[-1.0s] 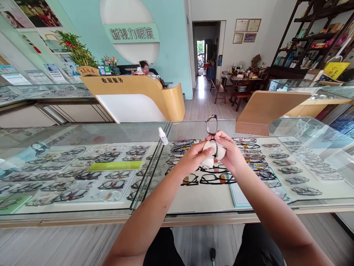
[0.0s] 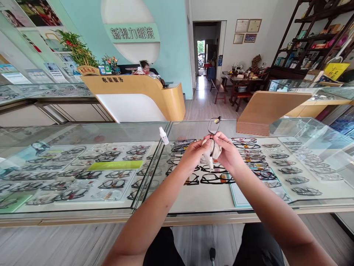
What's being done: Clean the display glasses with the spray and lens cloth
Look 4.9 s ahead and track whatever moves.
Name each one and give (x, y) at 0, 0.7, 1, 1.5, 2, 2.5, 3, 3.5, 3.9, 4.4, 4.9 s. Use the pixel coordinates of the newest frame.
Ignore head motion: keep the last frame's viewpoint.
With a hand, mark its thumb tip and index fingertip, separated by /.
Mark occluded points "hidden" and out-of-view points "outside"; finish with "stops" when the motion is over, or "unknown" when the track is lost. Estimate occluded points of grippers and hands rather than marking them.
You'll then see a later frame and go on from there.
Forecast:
black-framed glasses: (213, 136) (212, 135) (212, 136) (212, 136) (217, 133) (209, 142) (206, 143) (203, 144) (201, 146) (202, 145) (206, 145)
beige lens cloth: (212, 151) (210, 152) (209, 151) (207, 150) (202, 146) (197, 144) (195, 139) (193, 139) (194, 137) (198, 139) (200, 151)
right hand: (214, 136)/(216, 138) (213, 136)/(215, 140) (213, 138)/(214, 141) (212, 138)/(213, 143) (219, 131)/(220, 137) (209, 143)/(210, 145) (204, 146)/(208, 148) (203, 146)/(206, 149) (198, 149)/(203, 153) (201, 147)/(203, 150) (207, 144)/(210, 149)

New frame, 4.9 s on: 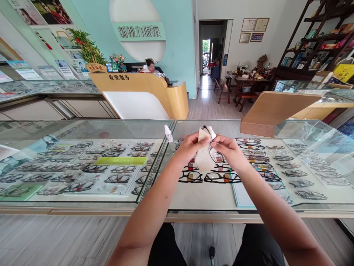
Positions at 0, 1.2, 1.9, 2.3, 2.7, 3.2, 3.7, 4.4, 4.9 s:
beige lens cloth: (205, 149) (204, 143) (209, 146) (205, 143) (204, 141) (204, 151) (205, 146) (206, 150) (208, 145)
left hand: (210, 138)/(210, 139) (208, 133)/(208, 139) (215, 140)/(212, 143) (206, 132)/(206, 136) (206, 132)/(207, 135) (212, 140)/(206, 139) (212, 138)/(209, 136) (211, 140)/(208, 141) (212, 145)/(209, 135)
right hand: (212, 142)/(214, 148) (210, 143)/(211, 143) (220, 136)/(219, 139) (213, 143)/(213, 146) (206, 147)/(206, 148) (210, 147)/(208, 149) (209, 147)/(205, 145) (210, 149)/(208, 149) (213, 144)/(212, 148)

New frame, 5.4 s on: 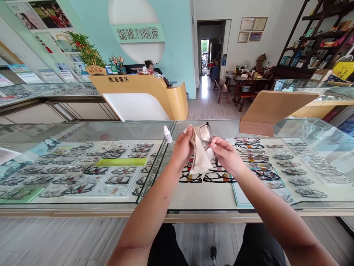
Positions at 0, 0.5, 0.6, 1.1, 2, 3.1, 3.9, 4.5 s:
black-framed glasses: (209, 143) (218, 135) (218, 135) (219, 129) (197, 82) (216, 73) (214, 75) (212, 77)
beige lens cloth: (199, 151) (194, 144) (194, 145) (194, 130) (161, 101) (169, 104) stops
left hand: (190, 126)/(197, 136) (185, 122)/(190, 128) (187, 123)/(191, 130) (217, 138)/(203, 105) (190, 97)/(156, 65) (194, 95)/(173, 69) (195, 95)/(172, 68) (199, 98)/(169, 65)
right hand: (210, 144)/(212, 148) (220, 135)/(220, 141) (221, 135)/(222, 141) (220, 130)/(223, 137) (215, 109)/(229, 72) (241, 95)/(261, 52) (236, 95)/(249, 62) (230, 98)/(240, 67)

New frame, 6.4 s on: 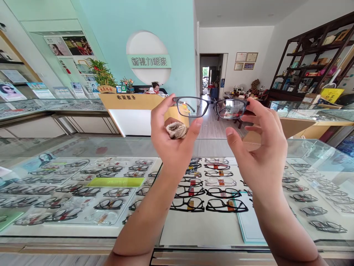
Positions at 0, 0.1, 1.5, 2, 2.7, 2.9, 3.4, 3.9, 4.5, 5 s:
black-framed glasses: (211, 107) (214, 109) (204, 106) (208, 110) (211, 112) (210, 111) (218, 117) (218, 116) (216, 120) (217, 114)
beige lens cloth: (176, 130) (180, 134) hidden (180, 132) (181, 134) (179, 131) (187, 136) (188, 135) (187, 142) (203, 157)
right hand: (232, 133)/(244, 99) (231, 132)/(245, 99) (224, 138)/(241, 96) (224, 134)/(238, 100) (257, 120)/(248, 103) (263, 122)/(252, 105) (268, 114)/(251, 110) (262, 111)/(242, 115) (248, 111)/(238, 116) (218, 127)/(219, 120)

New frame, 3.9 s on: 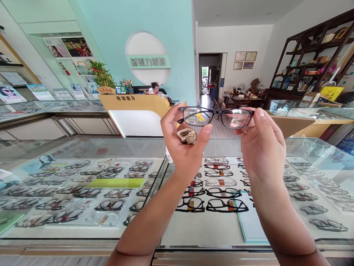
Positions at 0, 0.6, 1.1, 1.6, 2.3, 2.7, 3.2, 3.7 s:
black-framed glasses: (217, 116) (215, 120) (216, 114) (210, 120) (210, 134) (214, 149) (215, 155) (216, 156)
beige lens cloth: (187, 135) (185, 142) (202, 157) (200, 161) (167, 137) (159, 137) (160, 138) (165, 143)
left hand: (213, 128)/(181, 106) (220, 136)/(179, 110) (205, 115)/(204, 123) (206, 113)/(210, 127) (160, 102)/(161, 115) (148, 105)/(153, 112) (150, 105)/(152, 112) (162, 105)/(159, 113)
right hand: (261, 110)/(241, 115) (247, 111)/(237, 115) (217, 127)/(218, 120) (209, 135)/(212, 132) (214, 138)/(211, 138) (218, 154)/(217, 151) (216, 164)/(219, 161) (217, 160)/(220, 161)

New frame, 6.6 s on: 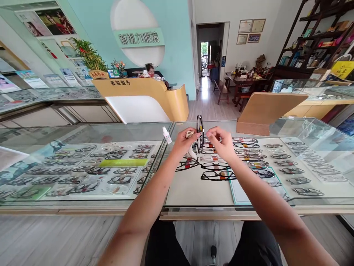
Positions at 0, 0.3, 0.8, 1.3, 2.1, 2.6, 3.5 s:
beige lens cloth: (190, 142) (192, 142) (191, 138) (195, 140) (187, 135) (196, 140) (195, 144)
black glasses with yellow tag: (200, 134) (201, 134) (201, 130) (205, 133) (194, 125) (205, 133) (205, 134)
left hand: (201, 133)/(197, 136) (202, 135)/(197, 137) (202, 136)/(198, 133) (207, 138)/(204, 136) (197, 130)/(195, 129) (207, 140)/(204, 136) (189, 131)/(191, 129)
right hand: (208, 134)/(209, 137) (202, 135)/(206, 140) (205, 133)/(208, 138) (210, 130)/(222, 120) (217, 137)/(213, 125) (203, 136)/(202, 138) (201, 137)/(202, 141)

